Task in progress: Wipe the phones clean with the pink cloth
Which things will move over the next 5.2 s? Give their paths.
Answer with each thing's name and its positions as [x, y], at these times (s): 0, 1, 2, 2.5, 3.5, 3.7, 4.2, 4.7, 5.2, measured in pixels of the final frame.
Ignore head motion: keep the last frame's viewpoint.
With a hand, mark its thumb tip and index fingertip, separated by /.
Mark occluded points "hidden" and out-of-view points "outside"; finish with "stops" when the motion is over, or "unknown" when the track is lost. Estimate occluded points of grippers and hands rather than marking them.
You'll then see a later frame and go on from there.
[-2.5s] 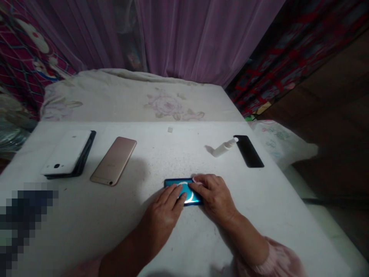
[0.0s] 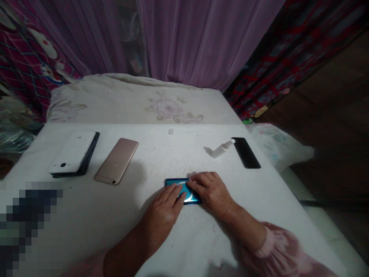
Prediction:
small pink cloth: [190, 179] [187, 179] [189, 177] [188, 178] [188, 179] [183, 177] [184, 179] [174, 176] [216, 186]
right hand: [191, 185]/[185, 182] [188, 186]/[184, 182] [191, 188]/[186, 183] [190, 187]/[185, 183] [192, 186]/[184, 184] [188, 185]/[181, 182] [190, 187]/[182, 185] [179, 183]/[173, 183] [220, 194]/[213, 188]

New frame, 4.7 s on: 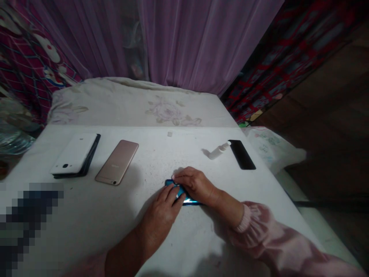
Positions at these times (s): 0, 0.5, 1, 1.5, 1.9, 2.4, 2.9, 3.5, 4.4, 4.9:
glossy blue phone: [186, 196] [190, 191] [188, 192] [192, 188] [192, 188] [191, 187] [195, 186] [194, 186] [191, 184] [192, 181]
small pink cloth: [174, 177] [214, 186] [195, 184] [186, 183] [176, 193] [179, 194] [167, 183] [173, 186] [204, 180] [200, 179]
left hand: [176, 201]/[184, 194] [177, 202]/[182, 191] [171, 200]/[171, 178] [173, 203]/[170, 173] [172, 203]/[169, 172] [169, 202]/[169, 183] [172, 207]/[174, 197] [172, 208]/[176, 198] [181, 192]/[182, 174] [188, 191]/[187, 174]
right hand: [179, 184]/[173, 184] [218, 194]/[211, 188] [199, 193]/[191, 187] [189, 189]/[180, 185] [180, 202]/[171, 198] [186, 198]/[176, 195] [170, 189]/[163, 186] [181, 190]/[172, 190] [210, 187]/[201, 181] [206, 187]/[197, 180]

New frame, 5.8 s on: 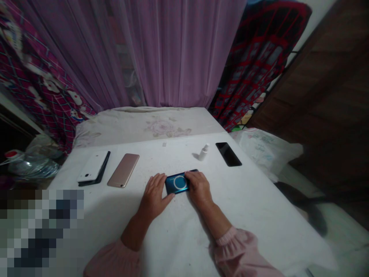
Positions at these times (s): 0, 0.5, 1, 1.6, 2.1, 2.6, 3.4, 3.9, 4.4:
small pink cloth: [186, 175] [177, 189] [200, 179] [193, 167] [199, 172] [204, 180] [184, 171] [187, 174] [185, 185]
left hand: [172, 192]/[168, 177] [172, 192]/[168, 177] [173, 192]/[168, 176] [180, 190]/[176, 174] stops
right hand: [192, 179]/[184, 173] [180, 195]/[173, 193] [206, 185]/[197, 180] [199, 170]/[192, 167] [203, 177]/[197, 173] [206, 183]/[201, 177] [189, 173]/[182, 172] [192, 179]/[184, 176] [188, 188]/[184, 188]

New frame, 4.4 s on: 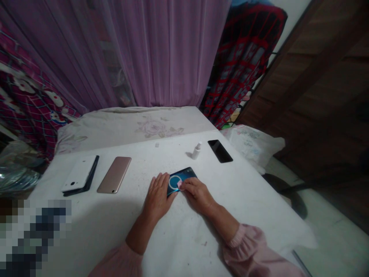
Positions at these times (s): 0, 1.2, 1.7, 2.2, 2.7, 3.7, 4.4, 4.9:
small pink cloth: [180, 185] [191, 178] [182, 166] [182, 171] [186, 177] [180, 171] [191, 169] [188, 170]
right hand: [183, 188]/[179, 188] [192, 180]/[189, 182] [183, 169]/[180, 170] [182, 172]/[180, 175] [185, 180]/[181, 183] [181, 174]/[178, 176] [190, 171]/[187, 172] [187, 172]/[185, 175]

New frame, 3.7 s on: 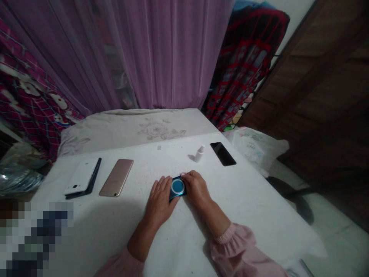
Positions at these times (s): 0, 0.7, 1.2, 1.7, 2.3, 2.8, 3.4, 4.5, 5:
small pink cloth: [183, 175] [193, 172] [190, 174] [189, 174] [192, 170] [193, 181] [197, 177] [193, 170] [201, 182]
right hand: [183, 177]/[180, 179] [193, 175]/[190, 176] [190, 175]/[187, 178] [189, 176]/[186, 178] [195, 171]/[191, 170] [194, 185]/[188, 184] [199, 181]/[193, 179] [196, 173]/[192, 172] [204, 186]/[198, 183]

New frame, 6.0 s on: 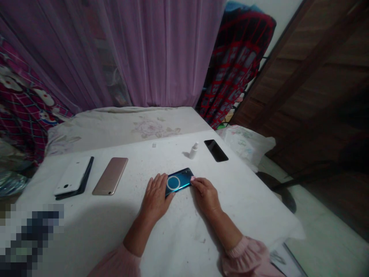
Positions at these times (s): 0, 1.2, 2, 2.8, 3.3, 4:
small pink cloth: [193, 178] [178, 172] [189, 170] [183, 178] [176, 169] [167, 190]
left hand: [172, 191]/[168, 175] [172, 191]/[168, 176] [163, 194]/[159, 179] stops
right hand: [194, 185]/[188, 182] [178, 174]/[175, 177] [190, 171]/[187, 170] [184, 182]/[180, 180] [176, 170]/[174, 172] [168, 194]/[165, 195]

